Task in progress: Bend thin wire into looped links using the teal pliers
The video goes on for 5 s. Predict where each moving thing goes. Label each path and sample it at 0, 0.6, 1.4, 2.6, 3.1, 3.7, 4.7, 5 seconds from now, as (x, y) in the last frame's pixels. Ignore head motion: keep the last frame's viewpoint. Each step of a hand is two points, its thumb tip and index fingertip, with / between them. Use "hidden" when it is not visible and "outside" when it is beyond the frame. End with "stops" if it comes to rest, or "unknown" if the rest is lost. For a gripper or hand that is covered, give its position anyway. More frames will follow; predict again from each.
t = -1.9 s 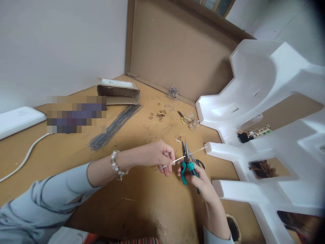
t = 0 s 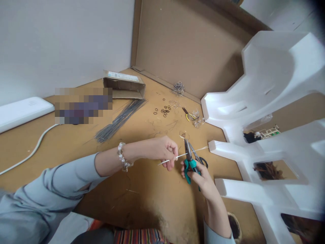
teal-handled needle-nose pliers: (190, 161) (190, 162) (190, 161) (174, 168) (172, 168) (201, 158) (192, 167) (190, 165)
small bunch of thin silver wires: (182, 155) (180, 156) (178, 157) (179, 150) (182, 146) (186, 164) (188, 159) (186, 159)
left hand: (174, 161)/(176, 161) (176, 161)/(176, 161) (175, 161)/(175, 161) (182, 151)/(179, 150) (183, 148)/(179, 150) (186, 168)/(181, 169) (179, 169)/(179, 172) (178, 167)/(179, 170)
right hand: (188, 173)/(182, 165) (188, 172)/(182, 165) (189, 172)/(184, 168) (179, 175)/(178, 174) (177, 177)/(176, 173) (191, 164)/(190, 154) (187, 169)/(185, 159) (186, 168)/(184, 159)

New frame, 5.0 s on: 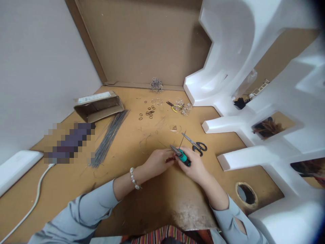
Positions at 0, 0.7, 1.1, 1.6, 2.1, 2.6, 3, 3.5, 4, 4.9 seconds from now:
teal-handled needle-nose pliers: (181, 155) (183, 148) (189, 146) (194, 143) (193, 143) (187, 148) (186, 152) (185, 152) (185, 153) (180, 150)
small bunch of thin silver wires: (178, 150) (175, 149) (179, 151) (181, 156) (172, 126) (173, 132) (177, 142) (177, 149) (176, 150) (174, 147)
left hand: (174, 160)/(176, 162) (175, 157)/(173, 161) (177, 162)/(174, 165) (180, 161)/(180, 163) (168, 145)/(168, 145) (168, 146)/(168, 147) (171, 155)/(171, 157) (171, 160)/(172, 161) (170, 159)/(172, 161) (165, 157)/(165, 159)
right hand: (178, 159)/(174, 151) (175, 155)/(175, 147) (178, 152)/(180, 147) (182, 151)/(184, 146) (187, 150)/(185, 144) (184, 156)/(180, 154) (186, 161)/(180, 158) (186, 162)/(178, 159) (186, 162)/(178, 159) (177, 156)/(181, 159)

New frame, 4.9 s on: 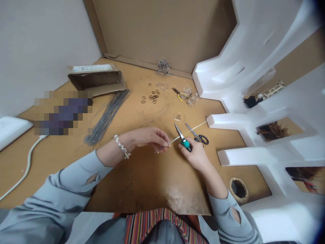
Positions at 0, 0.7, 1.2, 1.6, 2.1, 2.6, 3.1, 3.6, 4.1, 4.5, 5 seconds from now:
teal-handled needle-nose pliers: (184, 141) (186, 142) (185, 143) (186, 142) (180, 148) (179, 148) (196, 143) (189, 145) (188, 150) stops
small bunch of thin silver wires: (180, 137) (181, 138) (181, 138) (178, 142) (177, 133) (175, 130) (182, 148) (178, 152) (178, 147) stops
left hand: (170, 146)/(169, 147) (172, 148)/(171, 149) (172, 150)/(171, 151) (172, 152)/(171, 153) (177, 136)/(176, 137) (177, 133)/(176, 134) (184, 151)/(182, 154) (182, 153)/(179, 155) (181, 149)/(181, 151) (178, 149)/(180, 150) (177, 147)/(177, 150)
right hand: (180, 146)/(184, 149) (180, 145)/(184, 151) (179, 143)/(184, 150) (185, 143)/(187, 145) (181, 151)/(181, 151) (181, 152)/(181, 148) (184, 147)/(184, 145) (181, 146)/(182, 149) (183, 150)/(182, 149) (183, 149)/(180, 147) (182, 148)/(179, 145)

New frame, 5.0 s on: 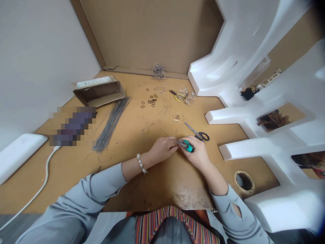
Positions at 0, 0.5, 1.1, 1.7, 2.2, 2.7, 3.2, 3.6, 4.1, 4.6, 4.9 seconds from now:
teal-handled needle-nose pliers: (186, 146) (192, 139) (194, 137) (190, 142) (190, 143) (190, 143) (187, 141) (188, 142) (186, 142) (185, 140) (188, 140)
small bunch of thin silver wires: (178, 145) (182, 144) (177, 136) (178, 146) (176, 148) (175, 147) (174, 145) (175, 146) (173, 145) (172, 141) (172, 140)
left hand: (177, 146)/(178, 148) (181, 148)/(181, 151) (178, 141)/(177, 146) (180, 149)/(181, 154) (178, 149)/(179, 154) (176, 150)/(177, 155) (176, 148)/(175, 152) (176, 150)/(175, 156) (173, 149)/(172, 154) (173, 145)/(171, 149) (172, 143)/(171, 148)
right hand: (182, 146)/(179, 143) (183, 143)/(184, 145) (188, 140)/(184, 139) (186, 147)/(182, 148) (185, 147)/(183, 152) (181, 146)/(187, 153) (180, 145)/(186, 150) (181, 147)/(183, 150) (179, 144)/(183, 150) (185, 150)/(180, 146) (188, 150)/(182, 144)

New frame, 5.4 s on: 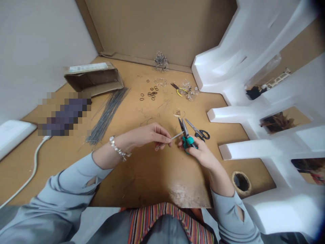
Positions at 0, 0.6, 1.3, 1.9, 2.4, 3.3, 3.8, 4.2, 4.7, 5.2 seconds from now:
left hand: (172, 142)/(171, 148) (171, 142)/(171, 148) (172, 144)/(170, 150) (174, 146)/(171, 152) (171, 144)/(168, 149) (178, 140)/(175, 148) (177, 141)/(175, 148) (176, 141)/(174, 147) (173, 137)/(173, 144) (178, 138)/(178, 145)
right hand: (187, 149)/(181, 144) (187, 149)/(182, 145) (184, 144)/(185, 146) (184, 145)/(184, 144) (184, 144)/(186, 146) (182, 147)/(181, 146) (181, 152)/(178, 149) (182, 149)/(181, 151) (185, 143)/(185, 140) (182, 146)/(178, 144)

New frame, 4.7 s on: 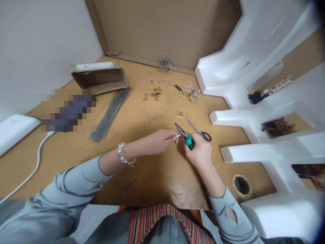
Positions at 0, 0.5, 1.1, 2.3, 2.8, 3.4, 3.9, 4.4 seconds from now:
small bunch of thin silver wires: (177, 136) (180, 137) (179, 138) (177, 139) (178, 136) (179, 137) (182, 138) (183, 139)
left hand: (177, 138)/(177, 145) (181, 138)/(181, 146) (179, 141)/(179, 147) (177, 140)/(175, 145) (178, 137)/(179, 145) (171, 144)/(175, 141) stops
right hand: (187, 144)/(188, 141) (185, 147)/(181, 145) (187, 151)/(180, 146) (187, 148)/(186, 148) (185, 147)/(182, 146) (185, 146)/(181, 146) (188, 148)/(181, 145) (186, 149)/(184, 148)

